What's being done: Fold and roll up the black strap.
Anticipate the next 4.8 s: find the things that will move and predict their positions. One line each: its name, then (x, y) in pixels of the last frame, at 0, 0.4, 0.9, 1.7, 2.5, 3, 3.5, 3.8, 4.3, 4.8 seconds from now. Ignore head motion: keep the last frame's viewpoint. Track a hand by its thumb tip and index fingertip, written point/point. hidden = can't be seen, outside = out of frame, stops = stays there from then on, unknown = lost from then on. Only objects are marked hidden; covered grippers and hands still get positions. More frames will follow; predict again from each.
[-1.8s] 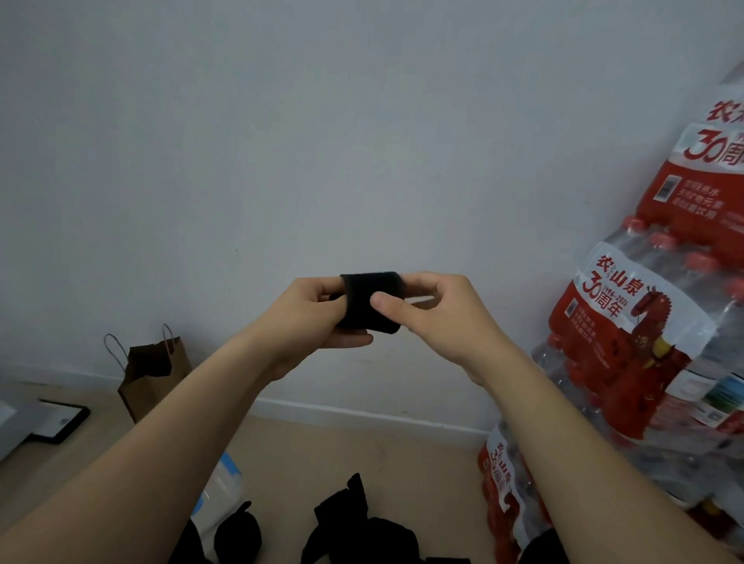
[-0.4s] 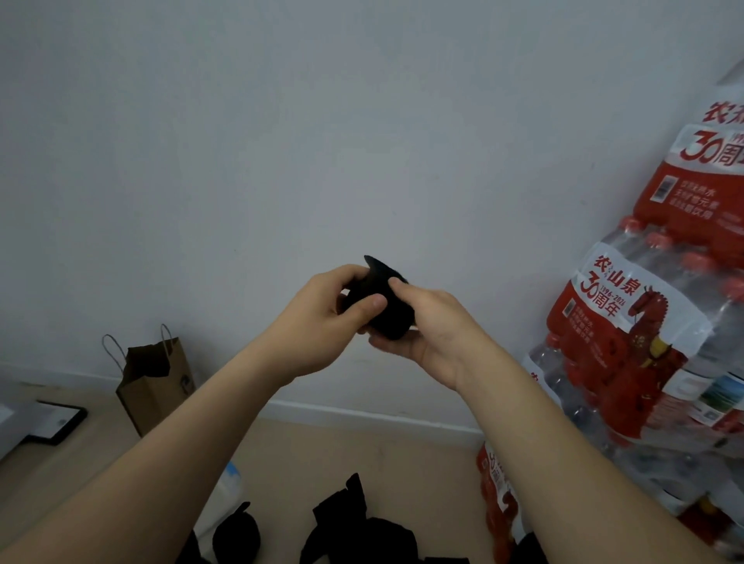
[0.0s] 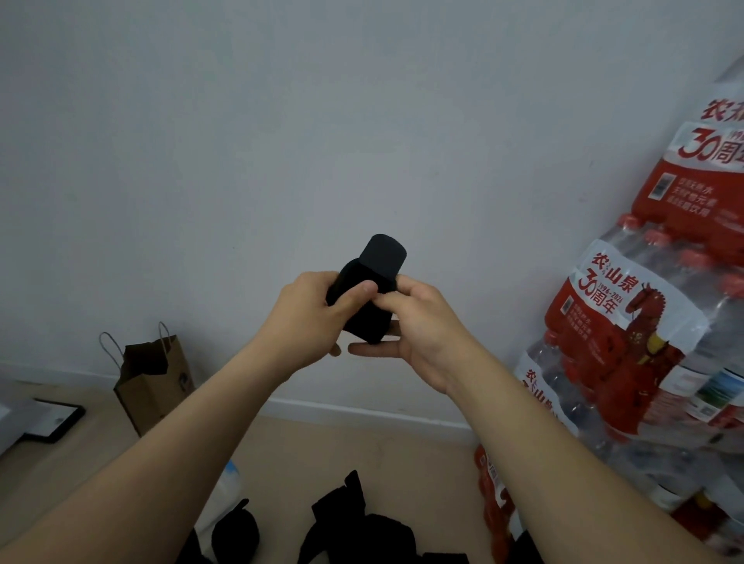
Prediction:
rolled black strap: (366, 297) (374, 301) (360, 308) (379, 309) (328, 470) outside outside outside stops
left hand: (368, 281)/(364, 305) (363, 284)/(357, 300) (358, 292)/(351, 278) (365, 305)/(365, 280) (324, 463)/(310, 461) outside outside outside outside outside
right hand: (372, 295)/(355, 286) (383, 284)/(370, 284) (362, 304)/(344, 309) (380, 289)/(351, 302) (335, 430)/(329, 440) outside outside (454, 532)/(451, 537) (462, 493)/(451, 490) (471, 508)/(474, 483)

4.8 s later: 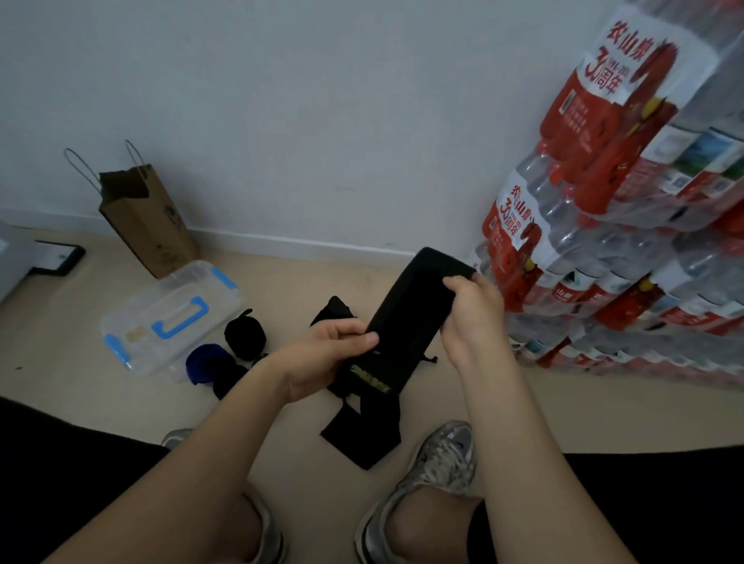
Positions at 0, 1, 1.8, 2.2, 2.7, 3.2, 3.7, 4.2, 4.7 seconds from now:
black strap with yellow lettering: (401, 323) (270, 478) (237, 451) (301, 451) (282, 388) (290, 242) (313, 121) (283, 125) (273, 110)
black strap with yellow lettering: (364, 430) (363, 415) (371, 439) (416, 381) (408, 337) (431, 140) (412, 32) (384, 19) (347, 100)
left hand: (380, 343)/(386, 345) (239, 449)/(236, 438) (290, 494)/(311, 459) (315, 462)/(329, 429) (312, 361)/(324, 337) (260, 228)/(349, 213) (336, 109)/(340, 136) (344, 127)/(334, 159) (331, 148)/(333, 154)
right hand: (443, 284)/(447, 270) (381, 420)/(393, 394) (386, 425)/(383, 427) (385, 360)/(407, 368) (394, 296)/(392, 300) (406, 166)/(391, 176) (414, 72)/(398, 77) (375, 124)/(364, 120) (336, 140)/(333, 110)

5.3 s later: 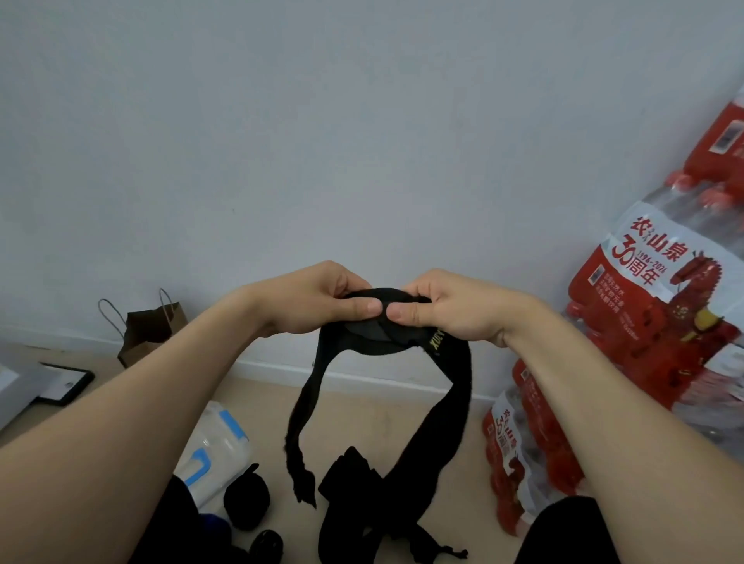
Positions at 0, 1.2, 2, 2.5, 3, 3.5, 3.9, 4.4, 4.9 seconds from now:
black strap with yellow lettering: (319, 366) (340, 357) (350, 399) (335, 422) (339, 436) (334, 435) (338, 436) (342, 430) (340, 417)
black strap with yellow lettering: (448, 390) (421, 295) (361, 293) (351, 313) (357, 312) (350, 313) (349, 314) (350, 311) (351, 304)
left hand: (381, 310)/(371, 327) (369, 299)/(361, 315) (343, 247)/(318, 228) (364, 251)/(372, 249) (352, 227)/(363, 240) (348, 251)/(354, 250) (347, 257)/(350, 238) (347, 259)/(346, 251) (343, 255)/(357, 247)
right hand: (387, 312)/(405, 331) (409, 262)/(403, 250) (366, 277)/(363, 255) (379, 259)/(376, 239) (384, 243)/(378, 230) (371, 259)/(370, 243) (366, 252)/(366, 246) (364, 261)/(366, 242) (364, 266)/(366, 248)

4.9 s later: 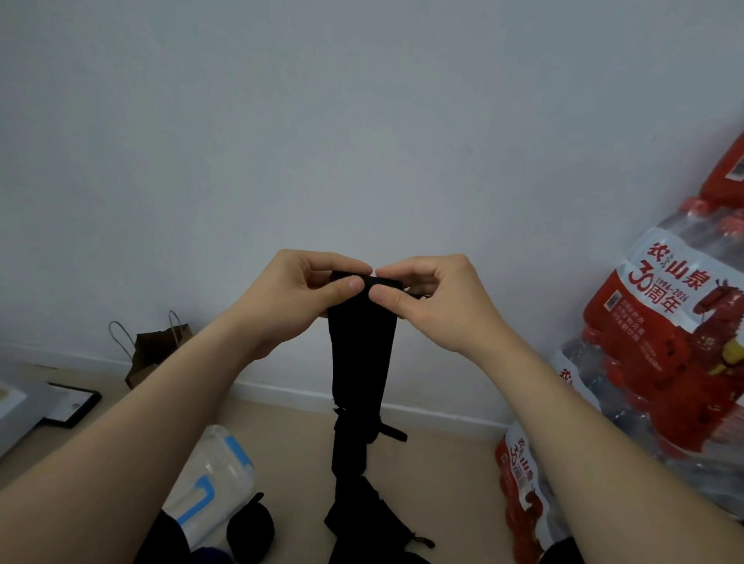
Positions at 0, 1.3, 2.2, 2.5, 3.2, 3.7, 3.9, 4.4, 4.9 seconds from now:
black strap with yellow lettering: (351, 451) (345, 452) (350, 431) (360, 425) (355, 412) (362, 392) (363, 380) (367, 379) (369, 364)
black strap with yellow lettering: (363, 331) (353, 332) (364, 316) (370, 297) (369, 290) (372, 278) (370, 269) (379, 277) (372, 279)
left hand: (354, 281)/(368, 273) (355, 289)/(365, 277) (362, 288)/(371, 271) (370, 278)/(370, 250) (364, 280)/(368, 271) (360, 281)/(369, 268) (362, 279)/(368, 257) (363, 289)/(368, 271) (373, 291)/(375, 271)
right hand: (376, 293)/(378, 274) (375, 282)/(374, 273) (381, 288)/(389, 274) (390, 264)/(378, 265) (382, 281)/(378, 263) (383, 297)/(384, 259) (379, 307)/(382, 282) (384, 297)/(376, 278) (379, 306)/(385, 263)

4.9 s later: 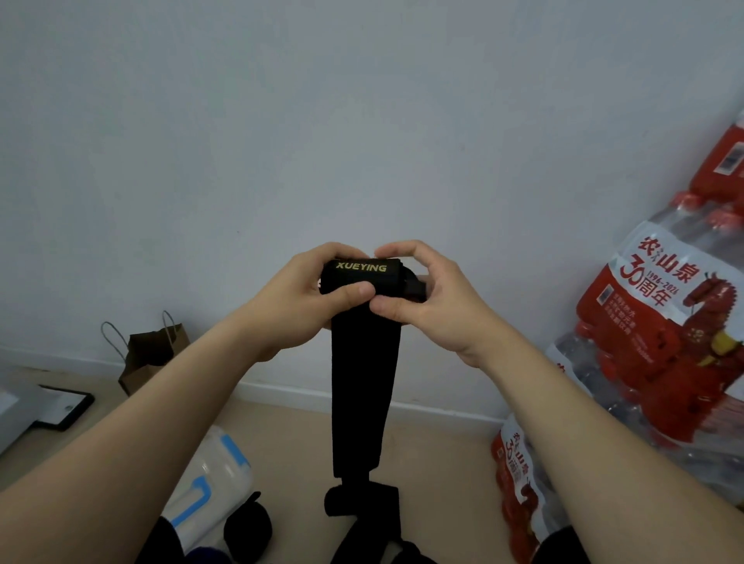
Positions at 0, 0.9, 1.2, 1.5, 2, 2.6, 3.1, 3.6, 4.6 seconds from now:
black strap with yellow lettering: (364, 361) (367, 357) (363, 340) (399, 342) (409, 323) (404, 285) (370, 296) (407, 301) (393, 298)
left hand: (367, 287)/(369, 267) (367, 310)/(382, 274) (360, 290)/(376, 241) (363, 286)/(364, 232) (356, 312)/(380, 260) (378, 323)/(390, 297) (366, 276)/(361, 274) (389, 282)/(385, 270) (391, 268)/(402, 307)
right hand: (373, 303)/(379, 259) (382, 323)/(383, 296) (380, 300)/(362, 298) (380, 301)/(372, 308) (399, 274)/(383, 288) (452, 273)/(447, 252) (387, 295)/(390, 289) (392, 266)/(394, 265) (409, 276)/(404, 277)

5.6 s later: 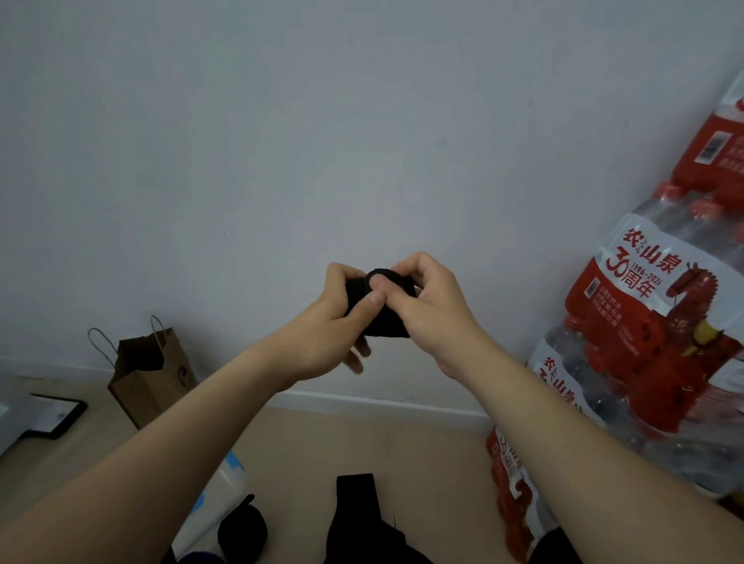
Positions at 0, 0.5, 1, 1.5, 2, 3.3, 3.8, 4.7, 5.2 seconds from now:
black strap with yellow lettering: (381, 306) (384, 329) (368, 416) (300, 534) (302, 526) outside stops
long black strap with thumb loop: (362, 529) (362, 529) (362, 529) (362, 529) (362, 539) outside outside outside (382, 440)
left hand: (382, 289)/(368, 289) (372, 314)/(380, 300) (368, 403)/(366, 384) (296, 552)/(301, 497) (297, 544)/(308, 508) outside outside outside (367, 427)/(359, 449)
right hand: (375, 278)/(387, 282) (375, 283)/(362, 321) (364, 354)/(367, 389) (412, 558)/(409, 545) outside outside outside (427, 480)/(420, 489) (456, 359)/(452, 376)

